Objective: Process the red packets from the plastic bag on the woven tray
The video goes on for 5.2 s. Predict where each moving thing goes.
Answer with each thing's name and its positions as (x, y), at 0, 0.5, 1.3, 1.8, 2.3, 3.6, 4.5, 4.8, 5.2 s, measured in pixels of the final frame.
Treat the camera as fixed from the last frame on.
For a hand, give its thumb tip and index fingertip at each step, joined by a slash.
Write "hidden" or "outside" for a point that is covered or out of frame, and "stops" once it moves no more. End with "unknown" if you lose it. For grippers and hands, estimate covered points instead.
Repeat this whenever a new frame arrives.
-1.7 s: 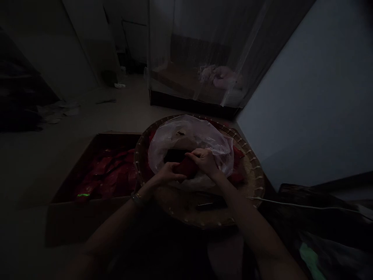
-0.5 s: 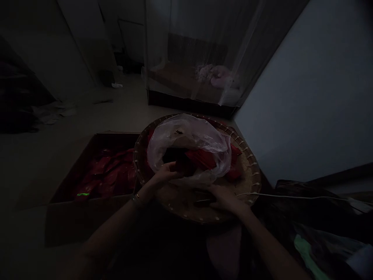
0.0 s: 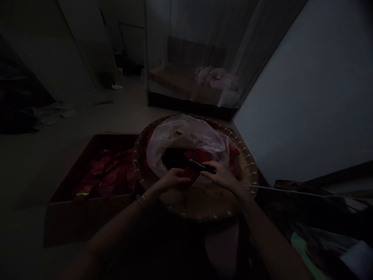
black corded heat sealer: (205, 167) (210, 161) (209, 161) (206, 199) stops
red foil packet: (189, 175) (190, 170) (188, 168) (189, 170) (179, 152) hidden hidden hidden hidden
red foil packet: hidden hidden hidden hidden (197, 157) (183, 162) (182, 167) (182, 165) (184, 164)
left hand: (192, 180)/(191, 178) (188, 180)/(187, 178) (186, 178)/(185, 176) (186, 179)/(185, 177) (178, 163)/(178, 163) (176, 164)/(178, 161) (176, 165)/(177, 163) (174, 160)/(176, 158) (182, 173)/(183, 158)
right hand: (201, 172)/(200, 164) (204, 164)/(203, 160) (207, 166)/(206, 160) (200, 171)/(196, 169) (205, 146)/(197, 154) (190, 158)/(185, 147) (185, 162)/(186, 162) (185, 164)/(183, 162) (188, 161)/(185, 162)

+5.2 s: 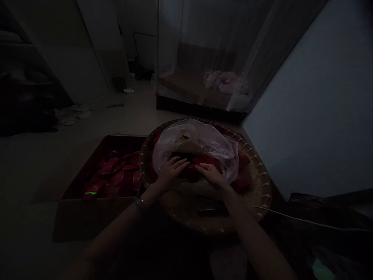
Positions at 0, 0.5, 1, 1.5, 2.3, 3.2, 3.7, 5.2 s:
red foil packet: (191, 170) (191, 175) (188, 170) (166, 161) (169, 163) (176, 165) (177, 167) (182, 166)
left hand: (188, 179)/(189, 164) (183, 179)/(189, 167) (181, 175)/(183, 164) (172, 162)/(169, 155) (174, 164)/(172, 155) (179, 171)/(178, 158) (180, 172)/(181, 160) (184, 172)/(185, 160)
right hand: (194, 167)/(191, 168) (192, 168)/(187, 172) (200, 162)/(191, 166) (185, 178)/(179, 169) (186, 177)/(182, 175) (187, 175)/(183, 170) (194, 163)/(193, 159) (192, 165)/(184, 158)

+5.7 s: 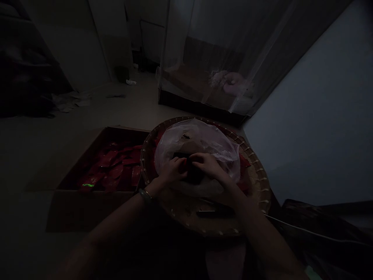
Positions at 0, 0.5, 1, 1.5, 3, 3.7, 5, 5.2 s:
red foil packet: (184, 165) (185, 166) (185, 164) (193, 166) (192, 164) (192, 170) (191, 164) (191, 167)
left hand: (186, 172)/(187, 160) (186, 171)/(186, 159) (186, 170)/(186, 158) (186, 176)/(186, 171) (194, 171)/(193, 171) (192, 179)/(192, 174) (183, 168)/(186, 166) (182, 173)/(184, 170)
right hand: (194, 162)/(188, 157) (194, 166)/(191, 163) (190, 167)/(190, 166) (202, 163)/(201, 162) unknown

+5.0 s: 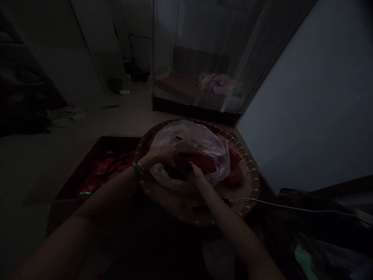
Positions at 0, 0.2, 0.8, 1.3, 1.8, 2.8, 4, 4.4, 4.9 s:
black corded heat sealer: (207, 205) (207, 205) (207, 205) (207, 205) (207, 205) (207, 205) (206, 202) (213, 175) (205, 163)
red foil packet: (182, 162) (183, 165) (182, 160) (184, 161) (183, 160) (181, 162) (187, 165) (187, 164) (191, 171)
left hand: (174, 166)/(177, 164) (174, 171)/(177, 168) (183, 170)/(183, 164) (183, 170)/(184, 165) (183, 168)/(184, 163) (184, 170)/(185, 167) (187, 177)/(187, 173) (186, 177)/(187, 174) (189, 182)/(189, 179)
right hand: (188, 159)/(186, 162) (190, 158)/(188, 161) (191, 149)/(189, 150) (190, 152)/(188, 150) (184, 155)/(181, 149) (185, 163)/(185, 165) (209, 212)/(202, 195) (211, 183)/(209, 173) (201, 168)/(200, 165)

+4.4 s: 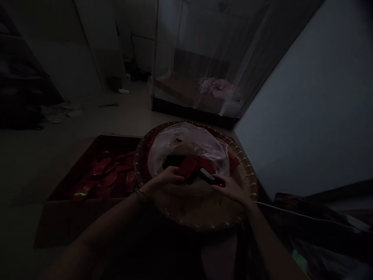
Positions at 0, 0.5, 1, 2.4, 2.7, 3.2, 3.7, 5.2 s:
black corded heat sealer: (213, 179) (206, 167) (206, 166) (205, 208) stops
red foil packet: (187, 167) (191, 174) (191, 174) (189, 173) (162, 148) hidden hidden hidden
red foil packet: hidden hidden hidden hidden (201, 164) (196, 165) (187, 177) (186, 164)
left hand: (186, 181)/(187, 177) (189, 185)/(189, 182) (189, 186)/(189, 183) (188, 184)/(187, 182) (173, 157)/(173, 154) (180, 161)/(180, 160) (184, 168)/(188, 170) (180, 171)/(183, 166)
right hand: (211, 187)/(209, 177) (202, 171)/(201, 168) (201, 171)/(201, 166) (190, 157)/(194, 165) (208, 150)/(202, 158) (199, 162)/(200, 164) (187, 167)/(183, 156) (189, 166)/(186, 164)

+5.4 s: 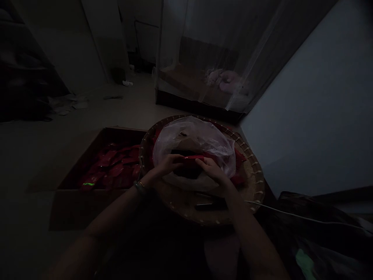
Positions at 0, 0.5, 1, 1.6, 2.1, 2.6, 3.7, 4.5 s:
red foil packet: (192, 160) (190, 163) (178, 159) (177, 159) (176, 158) (178, 158) (181, 160) (182, 160)
left hand: (183, 165)/(186, 159) (185, 170)/(190, 157) (180, 164)/(179, 152) (179, 163)/(179, 152) (179, 163)/(179, 152) (179, 164)/(179, 153) (181, 167)/(182, 155) (181, 167)/(182, 157)
right hand: (195, 160)/(191, 161) (194, 158)/(191, 164) (194, 179)/(190, 165) (188, 176)/(184, 164) (182, 173)/(177, 170) (188, 164)/(185, 160) (196, 154)/(197, 150) (193, 160)/(186, 154)

